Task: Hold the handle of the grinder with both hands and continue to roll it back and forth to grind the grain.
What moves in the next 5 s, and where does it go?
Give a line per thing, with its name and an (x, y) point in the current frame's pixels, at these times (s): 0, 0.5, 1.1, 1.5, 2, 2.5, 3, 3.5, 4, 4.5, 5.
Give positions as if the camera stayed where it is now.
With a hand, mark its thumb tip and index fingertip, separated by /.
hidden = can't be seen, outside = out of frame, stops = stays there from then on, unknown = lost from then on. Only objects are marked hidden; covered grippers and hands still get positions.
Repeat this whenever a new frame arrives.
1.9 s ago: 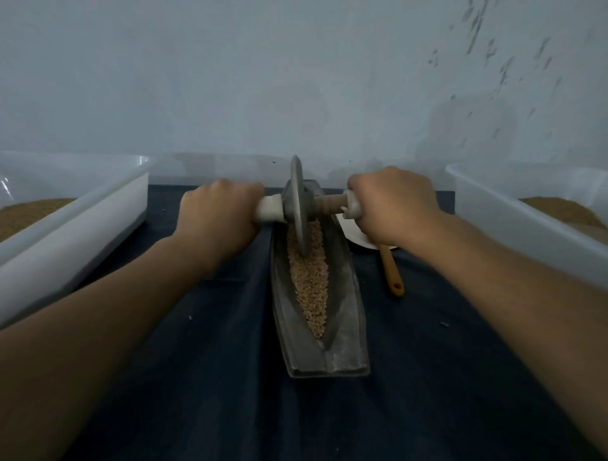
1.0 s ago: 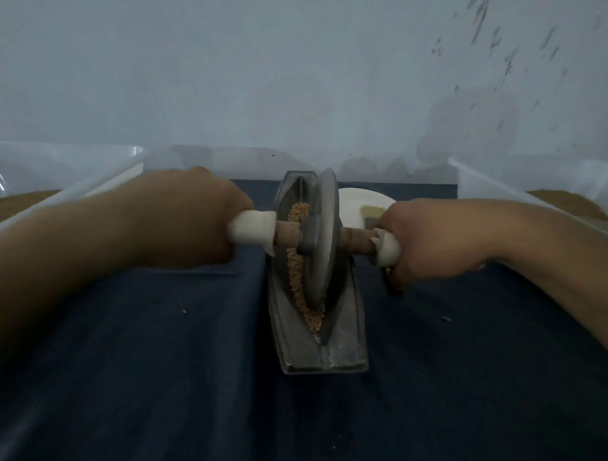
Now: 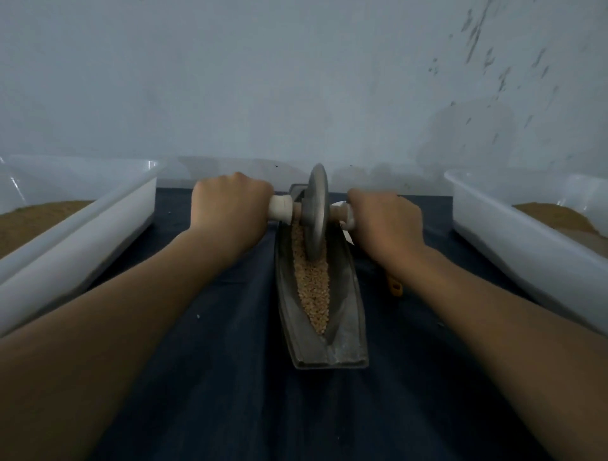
metal grinding wheel with white-wrapped handles: (316, 212) (309, 225) (310, 240) (314, 219) (316, 230) (317, 233) (315, 238) (319, 237) (321, 257) (317, 253) (316, 244)
left hand: (260, 206)/(257, 204) (257, 226)/(250, 227) (248, 242)/(241, 243) (261, 217)/(256, 217) (257, 222)/(254, 224) (256, 229)/(253, 229) (254, 235)/(250, 236) (240, 233)/(232, 233) (244, 255)/(237, 253) (242, 254)/(235, 258) (251, 247)/(244, 249)
right hand: (355, 218)/(355, 211) (357, 230)/(357, 225) (366, 245)/(363, 240) (356, 233)/(353, 230) (357, 244)/(361, 240) (363, 246)/(367, 245) (371, 251)/(370, 249) (380, 246)/(387, 239) (377, 267)/(386, 260) (375, 265)/(383, 260) (368, 254)/(376, 254)

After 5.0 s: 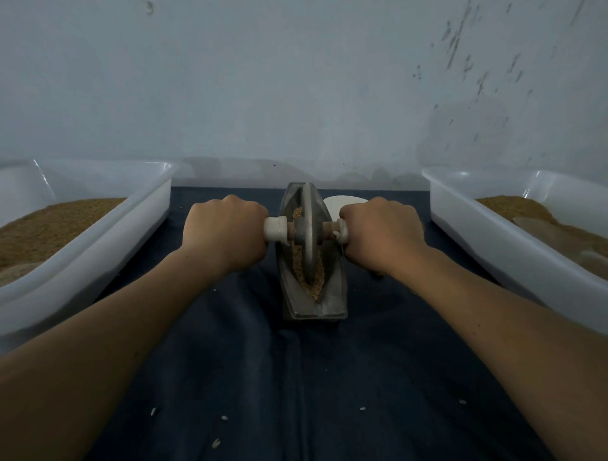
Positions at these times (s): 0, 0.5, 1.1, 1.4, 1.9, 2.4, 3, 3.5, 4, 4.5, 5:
metal grinding wheel with white-wrapped handles: (310, 230) (307, 221) (313, 209) (307, 198) (302, 219) (315, 221) (308, 215) (313, 225) (306, 223) (307, 212) (308, 212)
left hand: (256, 233)/(250, 235) (258, 225)/(253, 226) (267, 212)/(261, 208) (265, 210)/(262, 202) (262, 227)/(256, 223) (266, 216)/(262, 212) (266, 214)/(262, 211) (263, 218)/(262, 218) (264, 239)/(260, 233) (265, 212)/(262, 215) (272, 224)/(264, 217)
right hand: (353, 238)/(359, 238) (346, 229)/(352, 229) (349, 226)/(350, 222) (344, 209)/(347, 208) (345, 228)/(344, 220) (351, 239)/(355, 232) (349, 225)/(349, 216) (355, 236)/(360, 228) (353, 245)/(356, 237) (347, 215)/(347, 213) (345, 223)/(347, 218)

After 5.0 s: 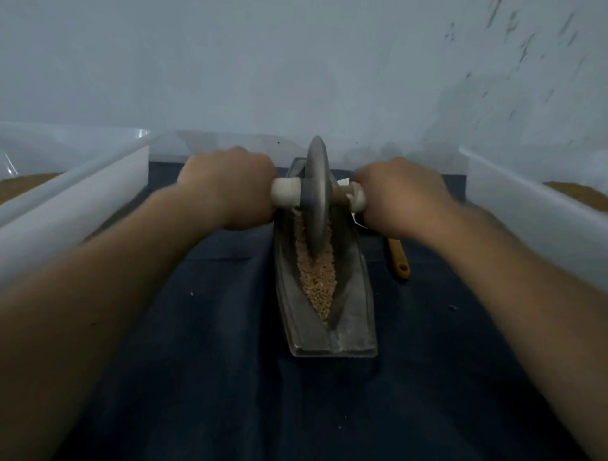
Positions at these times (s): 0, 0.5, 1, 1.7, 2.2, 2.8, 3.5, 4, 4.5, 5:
metal grinding wheel with white-wrapped handles: (316, 194) (327, 216) (324, 219) (316, 215) (313, 213) (309, 191) (319, 186) (317, 196) (317, 214) (318, 215)
left hand: (270, 208)/(261, 199) (261, 230)/(254, 217) (248, 249)/(236, 239) (256, 242)/(243, 233) (253, 242)/(245, 231) (260, 190)/(256, 191) (269, 187)/(262, 183) (267, 207)/(257, 200) (258, 236)/(244, 226) (251, 246)/(241, 236)
right hand: (363, 209)/(366, 204) (386, 257)/(392, 246) (403, 269)/(406, 259) (378, 249)/(388, 238) (377, 247)/(384, 238) (364, 217)/(366, 208) (361, 198)/(367, 200) (359, 219)/(367, 216) (374, 245)/(384, 237) (384, 252)/(394, 244)

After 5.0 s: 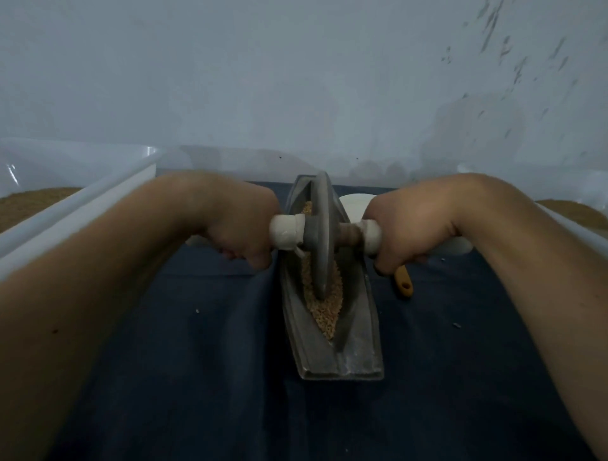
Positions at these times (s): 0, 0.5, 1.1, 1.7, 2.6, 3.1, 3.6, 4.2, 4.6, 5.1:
metal grinding wheel with white-wrapped handles: (322, 234) (323, 224) (320, 232) (319, 231) (318, 212) (322, 207) (324, 189) (324, 199) (324, 204) (325, 227)
left hand: (256, 263)/(247, 254) (266, 241)/(258, 232) (261, 254)/(251, 244) (262, 254)/(255, 247) (271, 214)/(268, 212) (271, 204)/(267, 203) (261, 182)/(261, 180) (261, 201)/(265, 193) (265, 200)/(265, 201) (255, 219)/(260, 221)
right hand: (387, 271)/(396, 263) (378, 259)/(386, 252) (379, 263)/(386, 255) (377, 261)/(384, 253) (359, 226)/(364, 223) (362, 208)/(368, 210) (377, 190)/(372, 185) (371, 206)/(366, 200) (367, 218)/(366, 214) (380, 243)/(380, 238)

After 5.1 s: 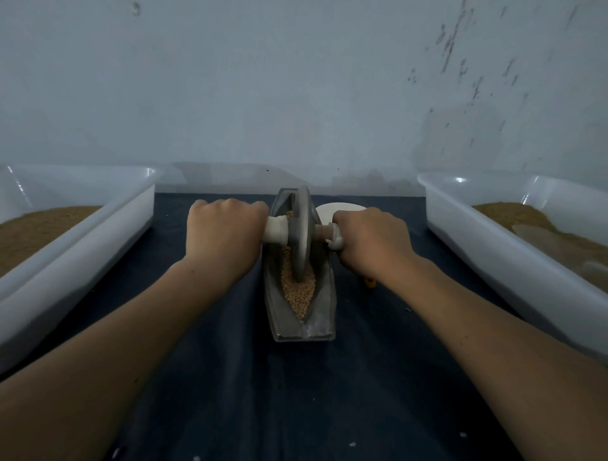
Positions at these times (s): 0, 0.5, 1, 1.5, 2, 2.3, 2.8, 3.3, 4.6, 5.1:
metal grinding wheel with white-wrapped handles: (301, 233) (300, 246) (304, 252) (303, 249) (301, 255) (299, 250) (299, 237) (298, 219) (299, 226) (300, 235)
left hand: (242, 228)/(246, 229) (238, 249)/(241, 245) (229, 259)/(234, 255) (224, 256)/(227, 253) (225, 265)/(230, 262) (224, 260)/(231, 260) (233, 240)/(235, 244) (239, 218)/(241, 223) (244, 229)/(245, 229) (235, 230)/(241, 235)
right hand: (350, 245)/(348, 240) (354, 258)/(350, 250) (361, 267)/(358, 258) (374, 252)/(363, 244) (369, 259)/(361, 250) (365, 265)/(359, 253) (352, 243)/(349, 237) (341, 224)/(344, 217) (338, 235)/(342, 230) (353, 249)/(352, 239)

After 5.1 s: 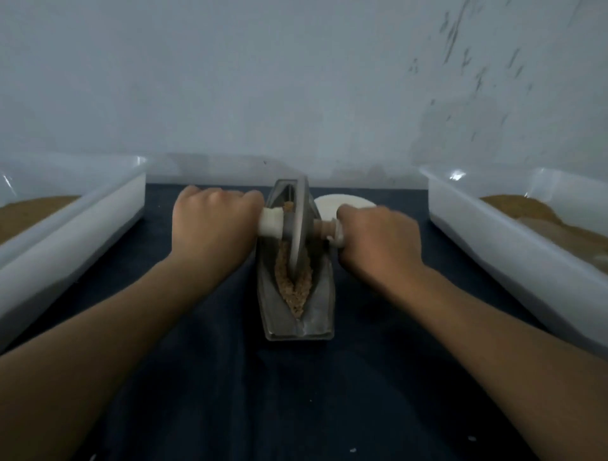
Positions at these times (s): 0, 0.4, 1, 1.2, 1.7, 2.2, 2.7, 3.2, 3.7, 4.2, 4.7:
metal grinding wheel with white-wrapped handles: (297, 226) (292, 202) (284, 238) (283, 245) (302, 243) (301, 246) (301, 241) (293, 216) (302, 201) (295, 227) (303, 249)
left hand: (230, 222)/(235, 226) (242, 204)/(237, 206) (225, 261)/(224, 255) (228, 261)/(216, 255) (234, 244)/(221, 236) (237, 251)/(227, 241) (240, 243)/(233, 233) (248, 221)/(245, 217) (251, 203)/(248, 199) (244, 230)/(246, 221) (230, 249)/(225, 241)
right hand: (352, 242)/(351, 231) (345, 209)/(340, 203) (349, 232)/(335, 216) (355, 240)/(336, 226) (356, 255)/(360, 245) (356, 263)/(362, 241) (353, 259)/(355, 253) (334, 230)/(340, 226) (333, 219)/(341, 219) (336, 234)/(347, 234) (347, 258)/(358, 248)

